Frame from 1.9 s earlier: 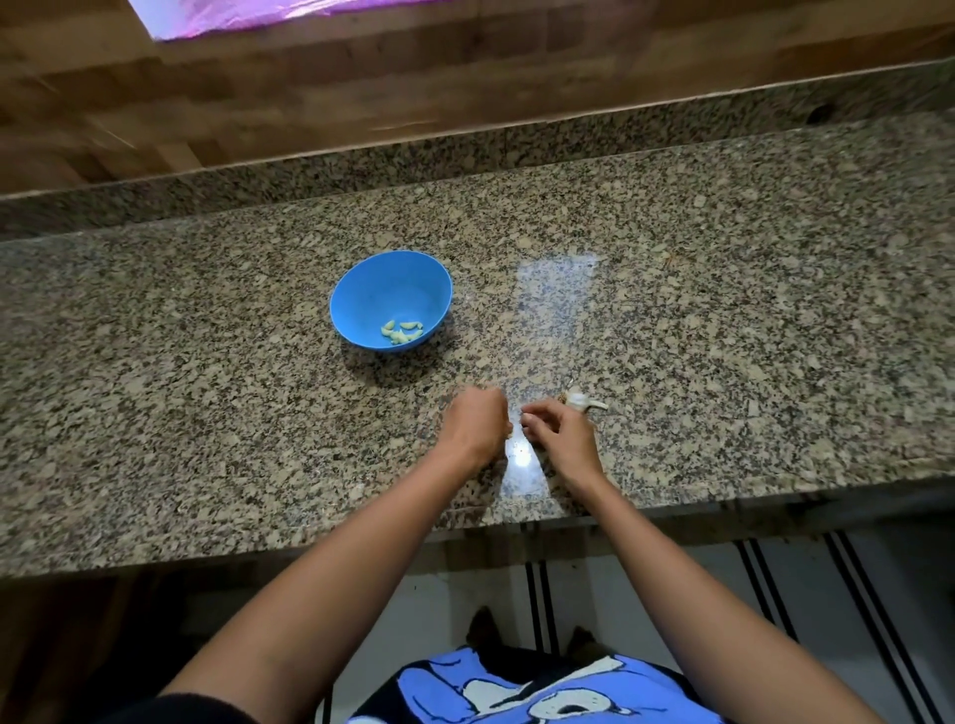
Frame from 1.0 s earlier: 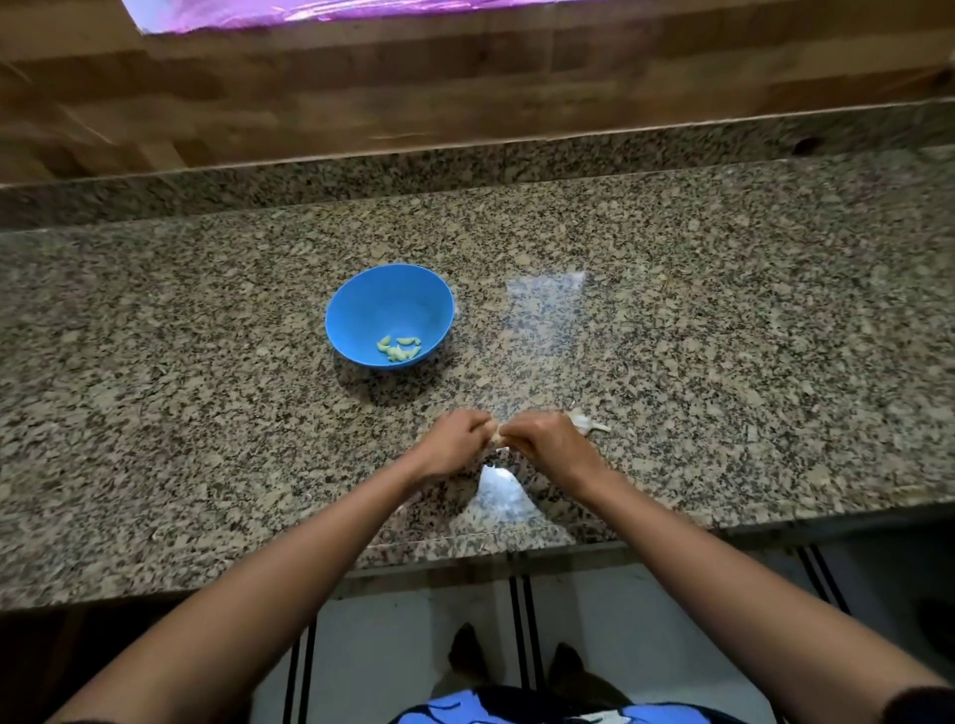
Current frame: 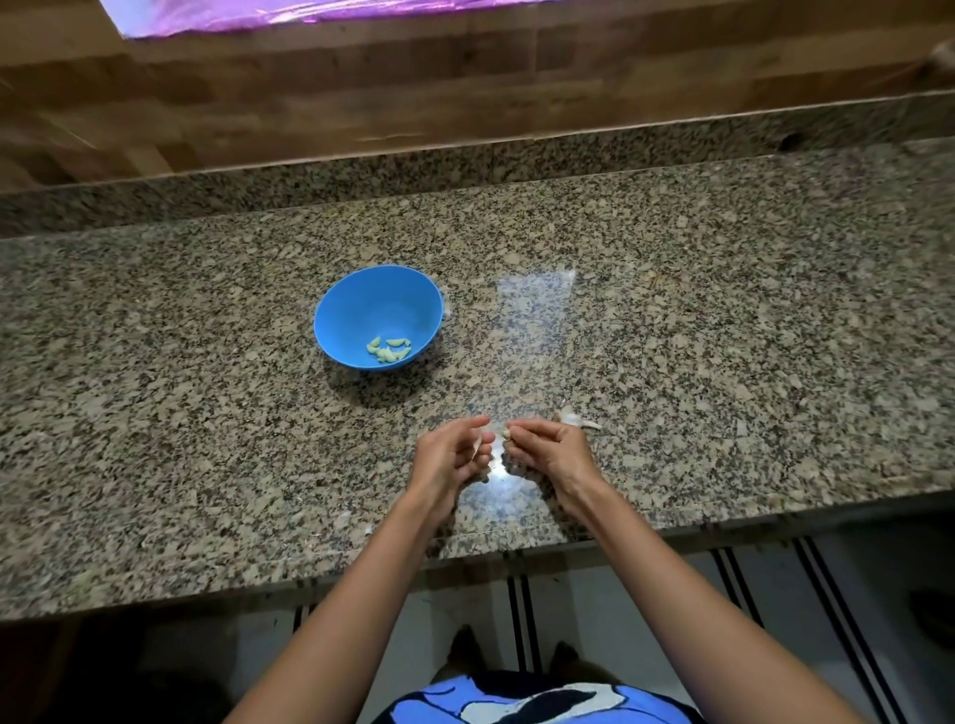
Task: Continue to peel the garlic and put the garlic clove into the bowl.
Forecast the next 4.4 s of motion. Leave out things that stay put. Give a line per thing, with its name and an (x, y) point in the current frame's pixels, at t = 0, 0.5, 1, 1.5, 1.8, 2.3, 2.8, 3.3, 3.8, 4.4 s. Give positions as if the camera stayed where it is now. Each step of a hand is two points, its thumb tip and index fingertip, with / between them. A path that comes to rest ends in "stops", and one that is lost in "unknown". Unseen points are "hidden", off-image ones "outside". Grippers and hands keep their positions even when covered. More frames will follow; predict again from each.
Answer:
garlic clove: (506, 433) (505, 433) (492, 428) (489, 428) (492, 423) (500, 436) (495, 432) (487, 432) (486, 429) (476, 428)
left hand: (478, 433)/(490, 424) (501, 431)/(503, 423) (485, 427)/(486, 412) (482, 424)/(487, 415) (490, 427)/(489, 415) (449, 436)/(448, 428) (377, 425)/(374, 412) (479, 431)/(467, 410) (487, 431)/(483, 417) (474, 428)/(476, 422)
right hand: (511, 434)/(507, 427) (507, 421)/(500, 426) (493, 428)/(488, 437) (490, 425)/(486, 438) (494, 422)/(487, 433) (507, 427)/(503, 431) (503, 427)/(493, 420) (493, 430)/(481, 436) (487, 442)/(479, 436) (479, 430)/(476, 429)

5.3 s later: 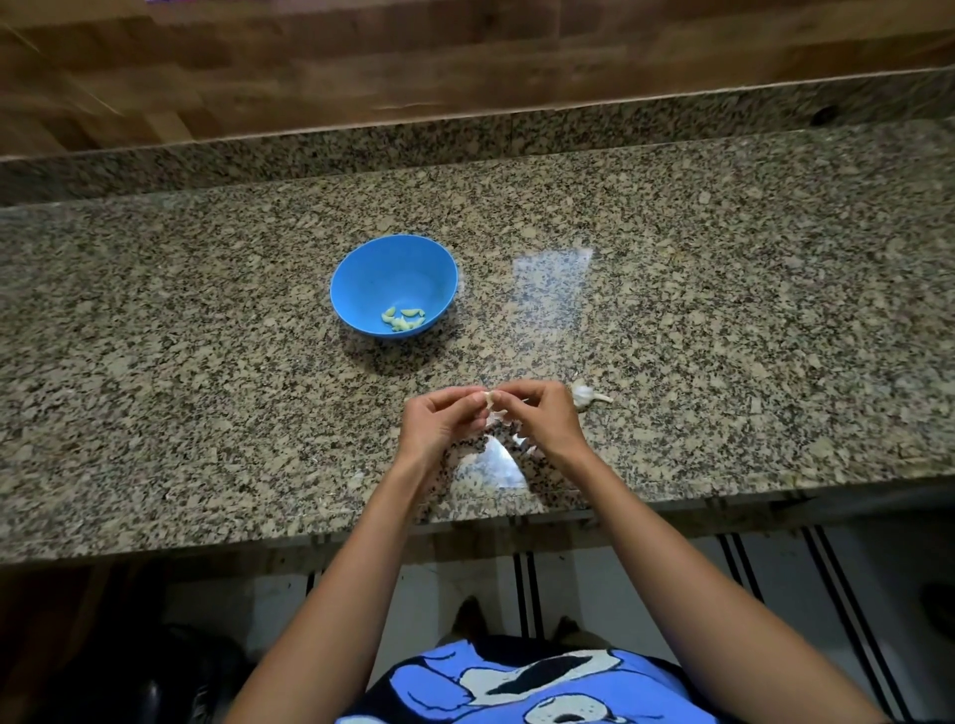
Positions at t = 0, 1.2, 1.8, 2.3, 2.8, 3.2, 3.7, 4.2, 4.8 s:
right hand: (490, 395)/(487, 395) (495, 403)/(489, 399) (497, 394)/(495, 395) (498, 393)/(493, 379) (492, 392)/(493, 379) (490, 393)/(491, 384) (517, 378)/(505, 393) (487, 396)/(488, 393) (486, 396)/(487, 392)

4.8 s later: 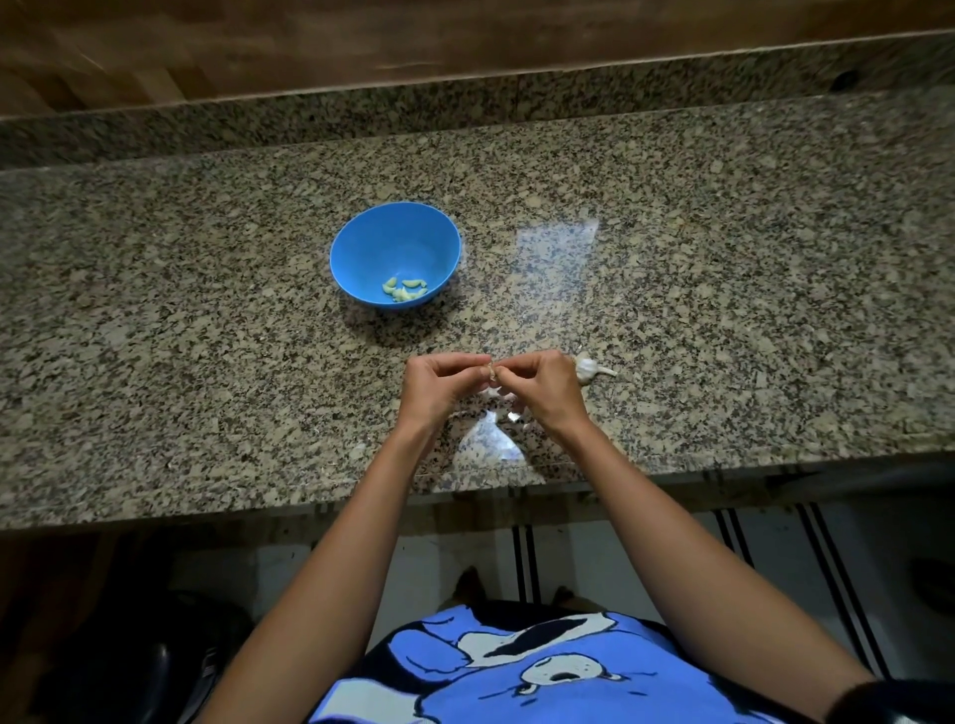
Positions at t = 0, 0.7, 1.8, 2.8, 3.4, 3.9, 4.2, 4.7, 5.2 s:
right hand: (489, 368)/(490, 364) (495, 373)/(489, 372) (497, 372)/(493, 372) (500, 369)/(495, 373) (488, 372)/(489, 370) (512, 351)/(502, 360) (501, 366)/(498, 345) (489, 365)/(492, 353) (489, 373)/(488, 371)

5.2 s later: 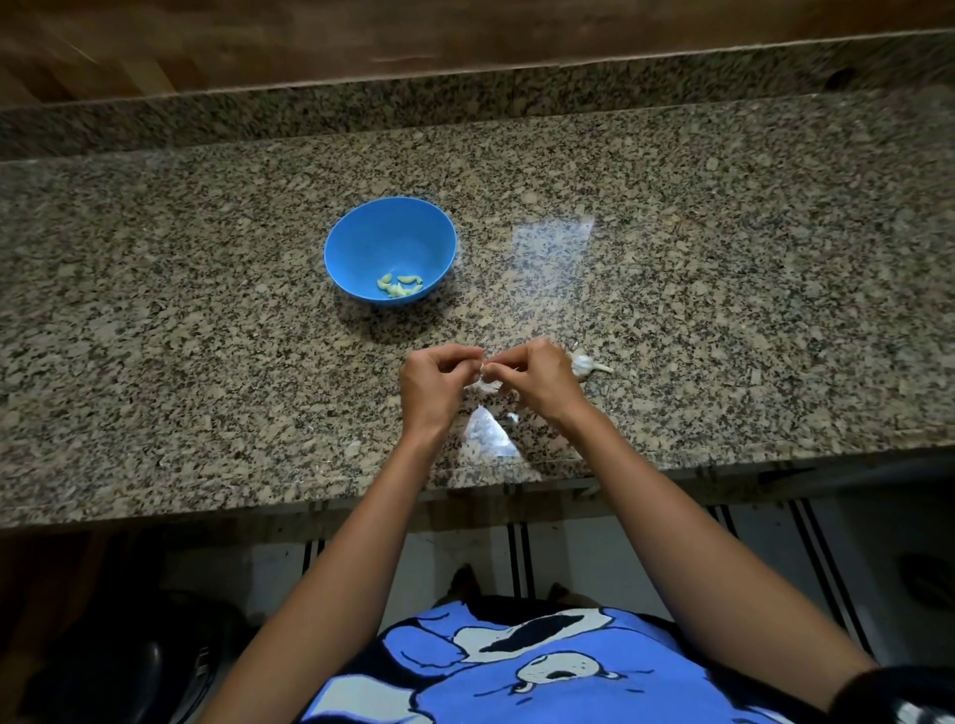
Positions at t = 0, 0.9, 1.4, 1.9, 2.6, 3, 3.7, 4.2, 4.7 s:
garlic clove: (482, 366) (489, 367) (488, 367) (449, 374) (396, 384) stops
garlic skin scraps: (489, 387) (489, 387) (489, 387) (489, 387) (535, 385) (576, 395) (563, 416) (578, 402) (660, 408)
left hand: (480, 363)/(479, 352) (485, 371)/(484, 355) (485, 370)/(483, 354) (465, 371)/(464, 355) (454, 385)/(462, 344) (544, 405)/(547, 367) (556, 380)/(568, 373) (556, 363)/(560, 346) (556, 326)/(553, 298)
right hand: (485, 369)/(484, 368) (491, 366)/(488, 366) (487, 363)/(486, 362) (499, 364)/(492, 369) (539, 383)/(531, 375) (583, 381)/(570, 390) (565, 393)/(547, 394) (572, 384)/(564, 383) (649, 398)/(642, 391)

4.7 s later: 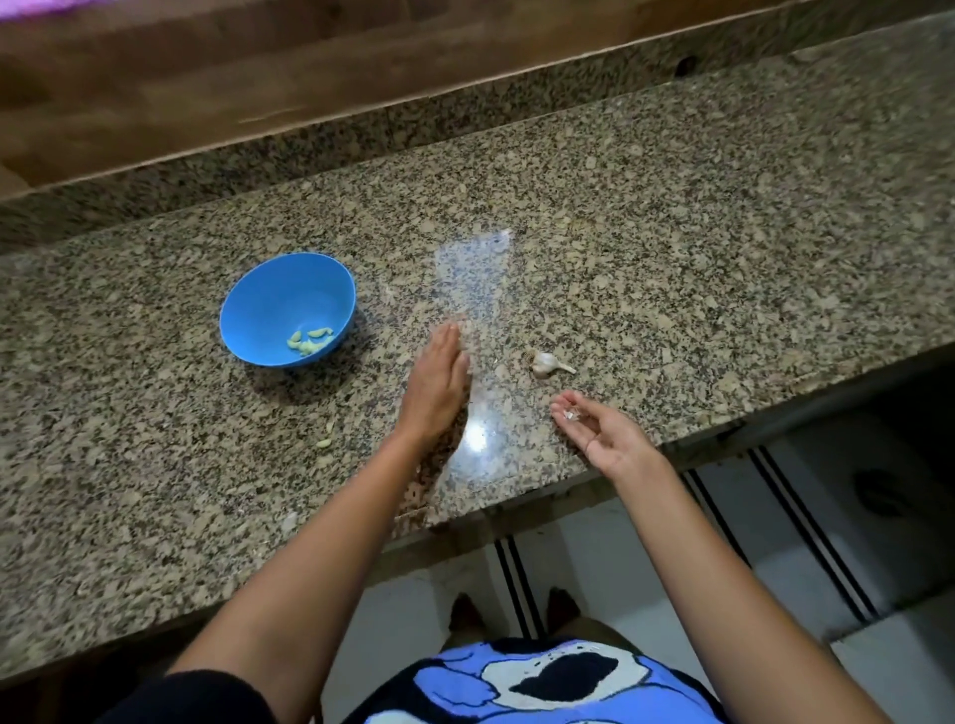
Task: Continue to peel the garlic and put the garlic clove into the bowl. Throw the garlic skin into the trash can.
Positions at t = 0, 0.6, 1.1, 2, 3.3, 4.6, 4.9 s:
garlic skin scraps: (571, 413) (510, 421) (413, 447) outside outside hidden hidden
left hand: (470, 349)/(464, 322) (424, 476)/(449, 452) (318, 509)/(323, 503) outside outside (317, 473)/(317, 476) (349, 438)/(340, 414)
right hand: (570, 400)/(563, 395) (507, 404)/(498, 406) (405, 430)/(396, 436) outside outside (418, 443)/(407, 437) (420, 428)/(411, 422)

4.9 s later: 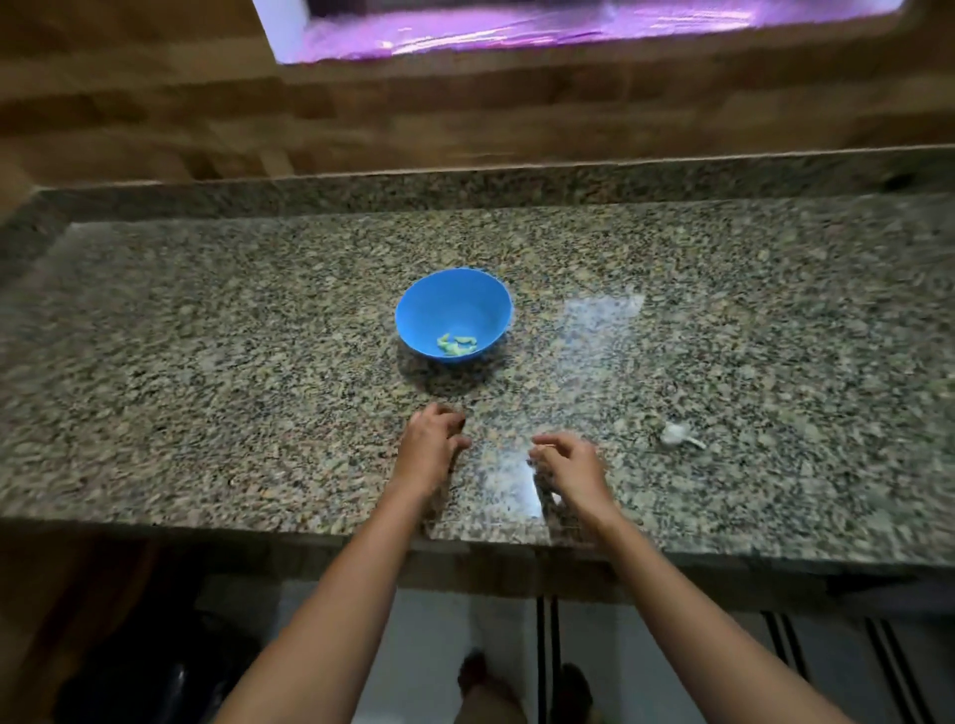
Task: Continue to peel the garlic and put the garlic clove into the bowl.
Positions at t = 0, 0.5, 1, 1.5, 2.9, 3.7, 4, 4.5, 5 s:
garlic bulb with stem: (675, 434) (675, 434) (675, 434) (636, 430) (569, 430) (600, 433) (600, 433) (600, 433) hidden
garlic clove: hidden hidden hidden hidden (534, 466) hidden hidden (520, 447) (529, 424)
left hand: (465, 437)/(464, 415) (449, 326)/(448, 321) (551, 348)/(555, 338) (642, 419)/(636, 417) (558, 414)/(557, 419) (508, 441)/(508, 447) (520, 446)/(518, 453) (517, 441)/(517, 444) (527, 427)/(533, 422)
right hand: (532, 451)/(526, 443) (553, 388)/(537, 388) (687, 395)/(682, 381) (648, 438)/(648, 418) (572, 420)/(567, 414) (556, 446)/(545, 448) (560, 449)/(548, 453) (563, 447)/(549, 451) (532, 423)/(529, 414)

